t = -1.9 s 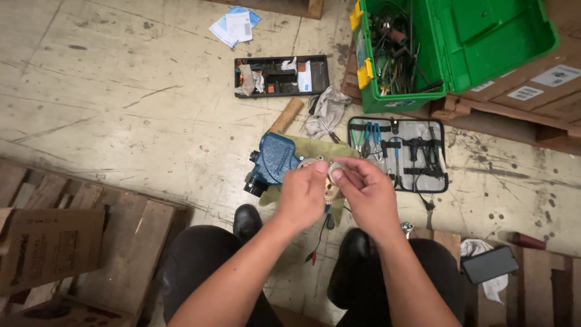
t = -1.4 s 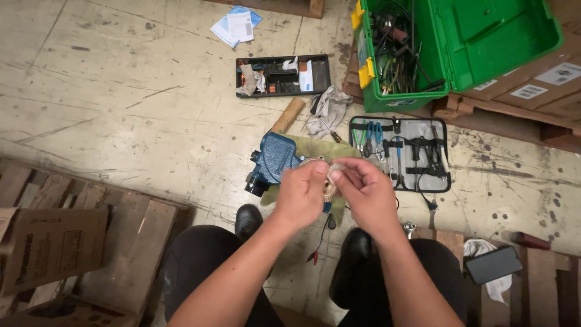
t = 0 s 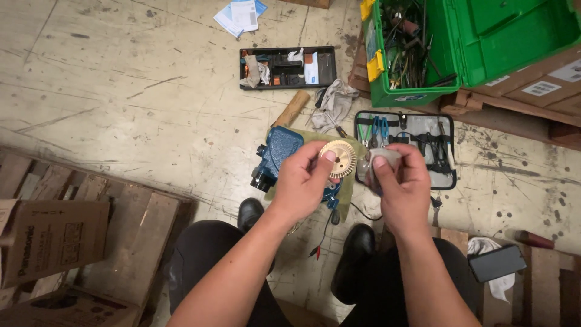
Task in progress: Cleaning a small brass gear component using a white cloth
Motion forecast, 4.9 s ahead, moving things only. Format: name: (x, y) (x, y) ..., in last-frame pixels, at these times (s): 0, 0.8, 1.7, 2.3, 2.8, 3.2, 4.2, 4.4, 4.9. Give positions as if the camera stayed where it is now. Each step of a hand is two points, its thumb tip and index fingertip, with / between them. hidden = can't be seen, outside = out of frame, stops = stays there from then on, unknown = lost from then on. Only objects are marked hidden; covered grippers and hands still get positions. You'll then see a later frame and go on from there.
small brass gear: (337, 160) (347, 166) (347, 171) (346, 172) (341, 166) (340, 163) (347, 178) (344, 176) (343, 177)
whitish abrasive cloth with red-brown side: (382, 163) (367, 159) (364, 167) (391, 156) (362, 164) (358, 164) (362, 163) (360, 166) (357, 169)
left hand: (331, 155)/(341, 147) (347, 164)/(345, 158) (345, 169)/(345, 165) (343, 161)/(351, 159) (342, 166)/(346, 152) (341, 163)/(345, 155) (350, 176)/(350, 175) (349, 180)/(352, 175) (349, 182)/(354, 170)
right hand: (377, 159)/(386, 148) (354, 155)/(354, 158) (355, 158)/(357, 171) (388, 155)/(389, 144) (351, 162)/(365, 156) (353, 163)/(352, 161) (351, 165)/(368, 141) (348, 168)/(359, 146) (346, 171)/(354, 148)

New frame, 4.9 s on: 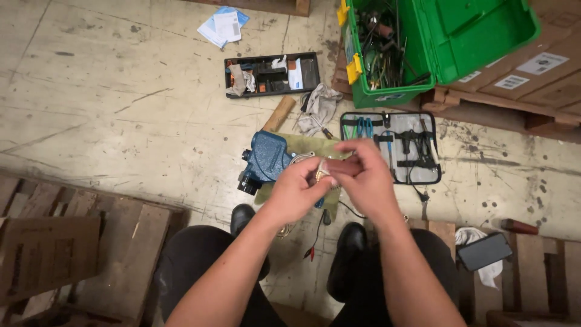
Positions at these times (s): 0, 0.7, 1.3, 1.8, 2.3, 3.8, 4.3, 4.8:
small brass gear: (325, 175) (302, 164) (301, 158) (298, 161) (287, 158) (295, 160) (286, 155) (289, 149)
whitish abrasive cloth with red-brown side: (339, 167) (344, 167) (311, 159) (306, 163) (302, 168) (306, 149) (304, 167) (290, 184)
left hand: (331, 179)/(335, 168) (313, 159)/(319, 141) (288, 143)/(309, 127) (290, 146)/(306, 130) (279, 141)/(297, 126) (288, 142)/(304, 132) (274, 138)/(295, 126) (273, 133)/(294, 114)
right hand: (329, 170)/(334, 147) (348, 161)/(361, 156) (320, 172)/(305, 146) (292, 189)/(304, 144) (292, 204)/(292, 164) (291, 182)/(298, 141) (285, 204)/(290, 161) (323, 171)/(320, 149)

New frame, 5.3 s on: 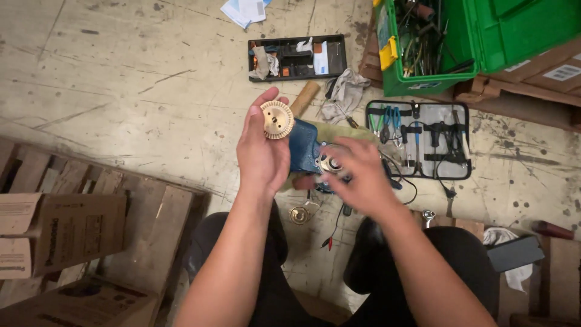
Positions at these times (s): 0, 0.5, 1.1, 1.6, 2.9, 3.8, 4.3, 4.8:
small brass gear: (275, 120) (273, 126) (264, 136) (277, 131) (324, 117) (340, 136) stops
whitish abrasive cloth with red-brown side: (306, 188) (294, 200) hidden hidden (401, 138) (365, 134) (357, 131) (349, 136)
left hand: (253, 111)/(268, 91) (292, 118)/(289, 102) (273, 127)/(273, 108) (276, 119)/(288, 112) (316, 116)/(325, 92) (332, 133)/(343, 113) (334, 129)/(342, 107) (344, 140)/(345, 112)
right hand: (322, 175)/(319, 151) (336, 165)/(334, 163) (295, 223)/(285, 215) (279, 209)/(279, 203) (397, 148)/(399, 126) (361, 134)/(367, 127) (367, 134)/(357, 133) (354, 145)/(356, 127)

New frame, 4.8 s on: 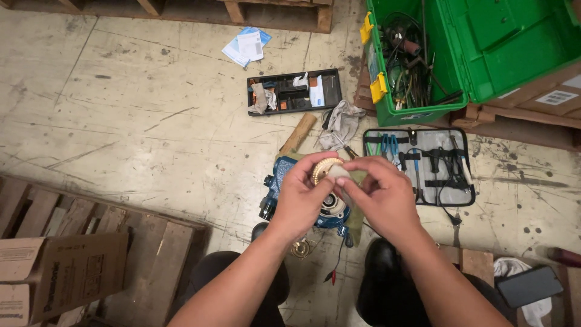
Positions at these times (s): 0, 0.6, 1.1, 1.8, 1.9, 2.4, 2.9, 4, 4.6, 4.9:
small brass gear: (328, 174) (337, 173) (342, 176) (343, 176) (343, 176) (335, 171) (318, 168) (315, 165) (319, 169) (321, 168)
whitish abrasive cloth with red-brown side: (339, 174) (348, 170) (352, 186) (355, 186) (356, 164) (363, 172) (333, 168) (335, 165) stops
left hand: (334, 178)/(334, 151) (331, 166)/(339, 147) (338, 173)/(342, 158) (334, 175)/(340, 158) (336, 172)/(341, 154) (324, 165)/(321, 163) (306, 155)/(322, 145) (294, 146)/(312, 131) (301, 155)/(319, 143) (304, 155)/(324, 146)
right hand: (345, 182)/(345, 164) (356, 168)/(354, 163) (349, 182)/(348, 168) (351, 182)/(349, 163) (361, 163)/(354, 158) (370, 168)/(378, 155) (334, 189)/(329, 163) (318, 211)/(321, 161) (325, 210)/(325, 158) (321, 214)/(324, 162)

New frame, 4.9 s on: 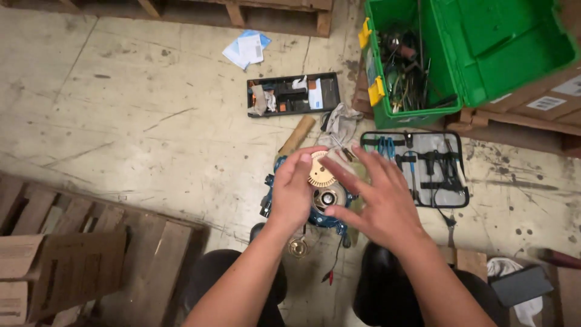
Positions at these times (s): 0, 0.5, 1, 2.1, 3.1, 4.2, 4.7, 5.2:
small brass gear: (321, 169) (330, 173) (319, 167) (340, 172) (330, 172) (340, 177) stops
whitish abrasive cloth with red-brown side: (339, 164) (342, 165) (347, 168) (367, 158) (362, 163) (359, 173) (364, 161) (363, 163)
left hand: (306, 156)/(325, 147) (309, 158)/(332, 151) (300, 152)/(319, 142) (330, 170)/(336, 146) (329, 180)/(329, 149) (340, 184)/(342, 154) stops
right hand: (322, 214)/(325, 163) (327, 207)/(330, 157) (338, 193)/(340, 170) (372, 165)/(356, 163) (378, 161)/(358, 173) (357, 176)/(352, 172) (360, 164)/(357, 167) (361, 165)/(356, 173)

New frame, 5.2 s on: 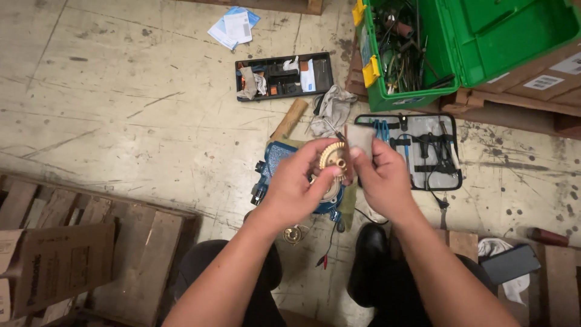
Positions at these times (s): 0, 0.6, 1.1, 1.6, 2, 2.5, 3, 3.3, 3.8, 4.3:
whitish abrasive cloth with red-brown side: (359, 145) (360, 146) (359, 159) (360, 146) (387, 135) (362, 148) (355, 149) (356, 150) stops
right hand: (356, 147)/(352, 156) (356, 145)/(349, 156) (350, 162)/(348, 149) (353, 152)/(349, 151) (392, 133)/(371, 139) (359, 145)/(355, 142) (351, 154)/(350, 142) (354, 155)/(350, 151) (354, 158)/(348, 147) (349, 160)/(347, 152)

